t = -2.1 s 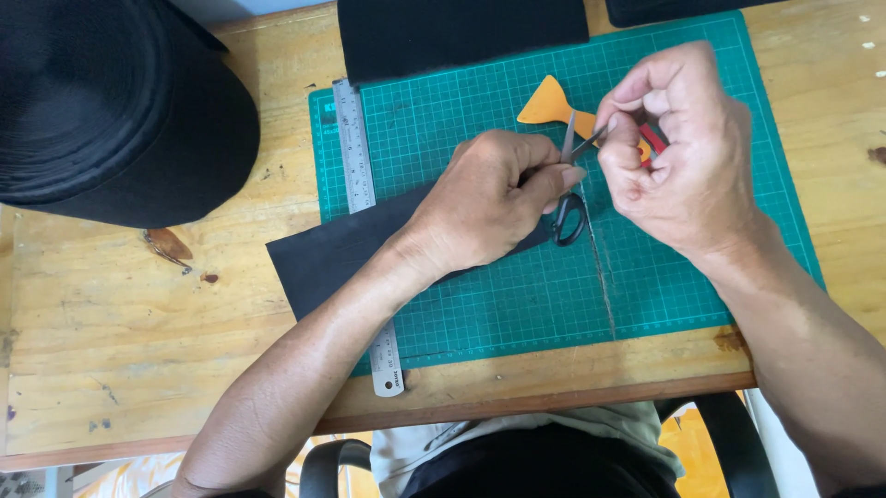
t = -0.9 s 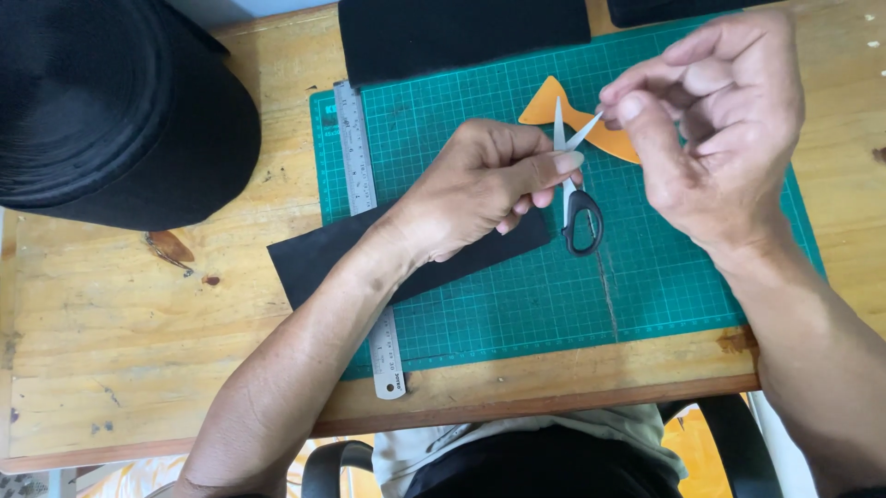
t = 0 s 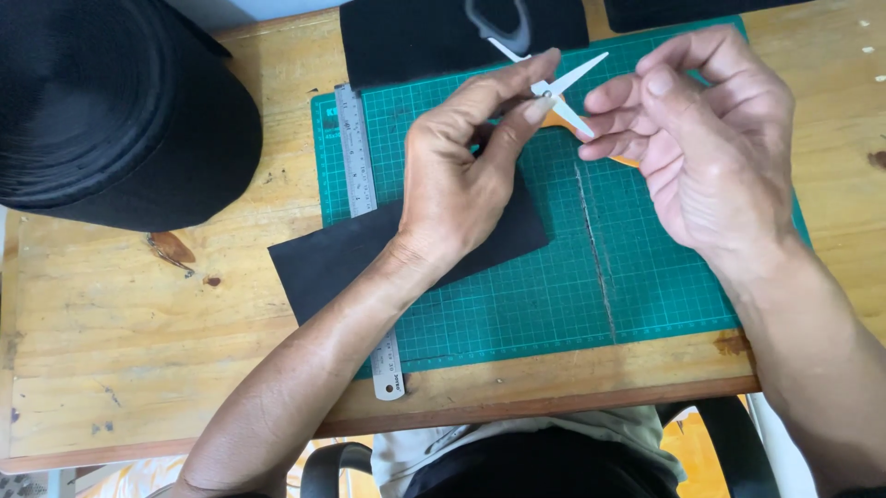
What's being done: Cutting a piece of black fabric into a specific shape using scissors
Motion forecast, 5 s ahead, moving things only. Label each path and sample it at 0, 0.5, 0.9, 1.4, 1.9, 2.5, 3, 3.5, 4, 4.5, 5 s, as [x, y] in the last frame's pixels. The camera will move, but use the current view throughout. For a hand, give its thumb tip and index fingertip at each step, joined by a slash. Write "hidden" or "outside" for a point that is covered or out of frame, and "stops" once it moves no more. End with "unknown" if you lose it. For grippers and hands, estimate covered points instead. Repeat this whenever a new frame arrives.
black-handled scissors: [545, 91] [567, 122] [586, 138] [584, 139] [569, 124] [573, 127] [578, 128] [571, 125] stops
left hand: [543, 106]/[553, 60] [562, 131]/[570, 100] [573, 157]/[590, 122] [576, 154]/[586, 121] [566, 140]/[533, 147] [572, 140]/[541, 111] [582, 149]/[546, 113] [569, 142]/[533, 119] [571, 136]/[533, 125] stops
right hand: [641, 79]/[648, 72] [600, 130]/[633, 86] [613, 130]/[650, 87] [616, 137]/[644, 92] [601, 136]/[633, 85] [593, 130]/[626, 92] [602, 131]/[636, 88] [612, 132]/[633, 88] [592, 126]/[623, 90] stops

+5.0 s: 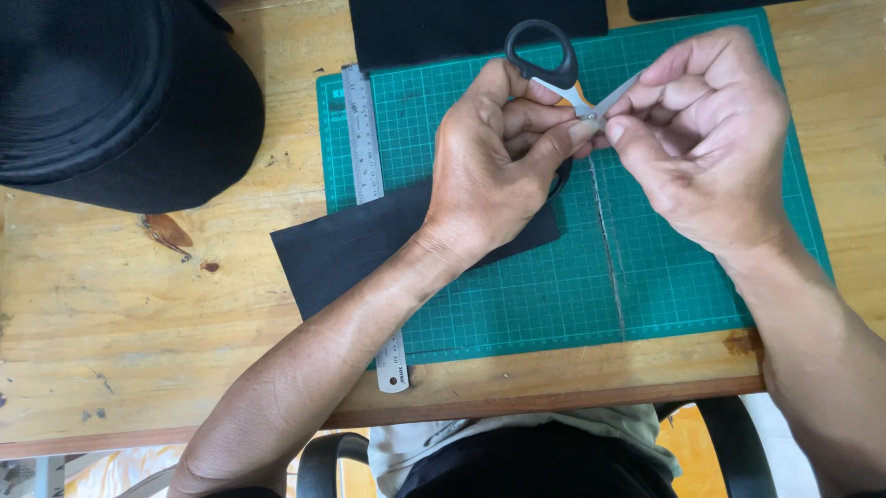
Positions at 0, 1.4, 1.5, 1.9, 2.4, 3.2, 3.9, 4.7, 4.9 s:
black-handled scissors: [591, 115] [589, 112] [592, 113] [595, 114] [587, 107] [561, 70] [591, 107] [587, 94] [582, 92]
left hand: [593, 127]/[550, 114] [589, 123]/[553, 111] [592, 124]/[556, 110] [597, 127]/[558, 114] [581, 116]/[549, 103] [552, 84]/[518, 70] [592, 120]/[554, 103] [581, 102]/[539, 90] [580, 100]/[532, 87]
right hand: [610, 118]/[653, 81] [618, 115]/[653, 80] [613, 111]/[656, 81] [608, 112]/[660, 79] [610, 113]/[654, 78] [749, 6]/[735, 32] [599, 123]/[605, 128] [617, 118]/[616, 133] [620, 119]/[617, 135]

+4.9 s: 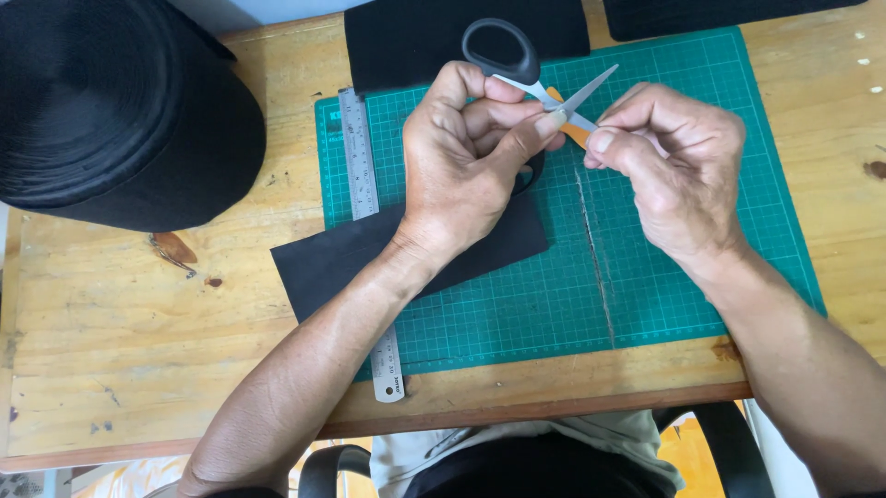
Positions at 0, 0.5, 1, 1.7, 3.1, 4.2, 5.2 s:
black-handled scissors: [559, 112] [477, 44] [517, 79] [546, 97] [543, 100] [618, 54] [584, 76]
thin black fabric strip: [411, 248] [411, 248] [411, 248] [411, 248] [411, 248] [496, 179] [468, 186]
left hand: [556, 120]/[510, 109] [473, 57]/[429, 49] [508, 92]/[471, 84] [543, 110]/[495, 98] [539, 121]/[504, 113] [473, 54]/[452, 77] [504, 89]/[478, 49]
right hand: [597, 136]/[595, 151] [703, 76]/[695, 91] [654, 69]/[677, 89] [595, 125]/[606, 133] [548, 155]/[572, 136] [567, 135]/[616, 87] [553, 157]/[569, 131]

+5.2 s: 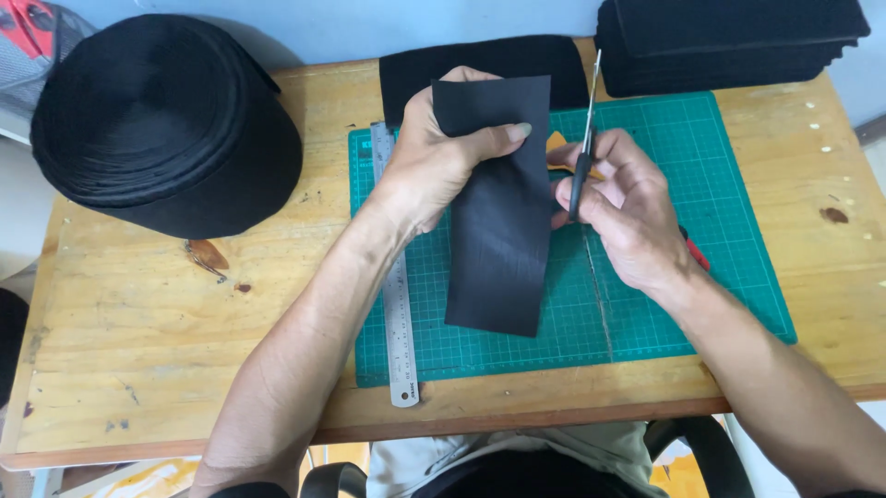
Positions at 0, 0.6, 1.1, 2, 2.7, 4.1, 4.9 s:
black-handled scissors: [588, 127] [565, 152] [568, 155] [564, 149] [564, 151] [556, 153] [553, 148]
thin black fabric strip: [497, 208] [510, 215] stops
left hand: [526, 133]/[506, 101] [540, 120]/[537, 100] [545, 126]/[546, 113] [546, 122]/[541, 111] [544, 121]/[539, 111] [535, 115]/[530, 111] [534, 118]/[527, 111]
right hand: [562, 190]/[574, 170] [563, 209]/[517, 158] [565, 211]/[519, 155] [562, 209]/[513, 164] [566, 213]/[520, 152] [557, 213]/[509, 157] [549, 208]/[509, 166]

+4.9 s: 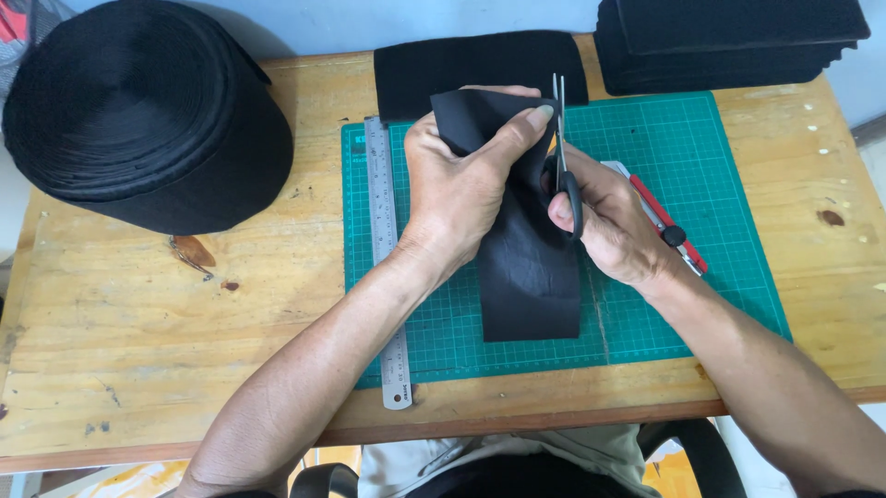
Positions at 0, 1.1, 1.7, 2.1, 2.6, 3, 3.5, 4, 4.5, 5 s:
black-handled scissors: [561, 142] [564, 144] [568, 149] [567, 152] [567, 156] [566, 160] [572, 161] [565, 161] stops
thin black fabric strip: [522, 216] [512, 210] [505, 208] [498, 207] [493, 207] [486, 207] [479, 198] [482, 206] stops
left hand: [543, 110]/[535, 103] [546, 108]/[542, 99] [549, 115]/[544, 105] [552, 123]/[542, 104] [550, 131]/[530, 101] [547, 129]/[532, 106] [536, 113]/[518, 92] [544, 128]/[527, 105] stops
right hand: [556, 205]/[514, 161] [562, 204]/[537, 205] [571, 207]/[558, 224] [573, 210]/[553, 225] [576, 209]/[557, 228] [573, 213]/[557, 229] [590, 219]/[559, 228] [570, 218]/[555, 227] [567, 219]/[560, 231] [569, 223]/[568, 235]

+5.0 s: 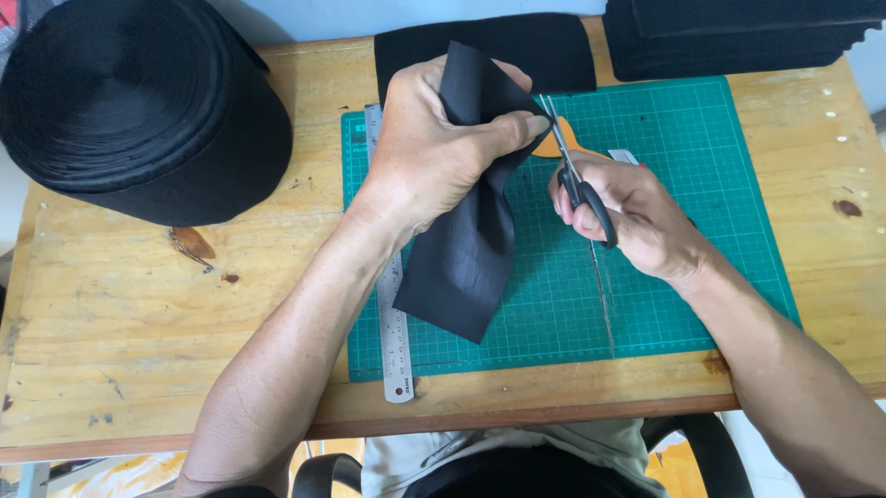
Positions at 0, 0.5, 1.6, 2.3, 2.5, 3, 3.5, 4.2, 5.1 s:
black-handled scissors: [565, 154] [564, 150] [584, 94] [577, 119] [575, 122] [565, 122] [593, 111] [591, 110] [583, 114]
thin black fabric strip: [478, 198] [477, 195] [460, 142] [471, 158] [470, 160] [463, 161] [513, 155] [512, 155] [503, 151]
left hand: [544, 120]/[527, 94] [545, 118]/[528, 90] [541, 61]/[519, 16] [553, 93]/[535, 38] [555, 92]/[534, 41] [547, 94]/[528, 45] [579, 63]/[554, 32] [575, 62]/[551, 41] [564, 63]/[539, 34]
right hand: [574, 214]/[572, 226] [572, 212]/[584, 233] [606, 157]/[574, 178] [599, 173]/[610, 206] [593, 176]/[607, 206] [579, 179]/[589, 208] [601, 175]/[567, 184] [598, 179]/[569, 190] [577, 172]/[579, 199]

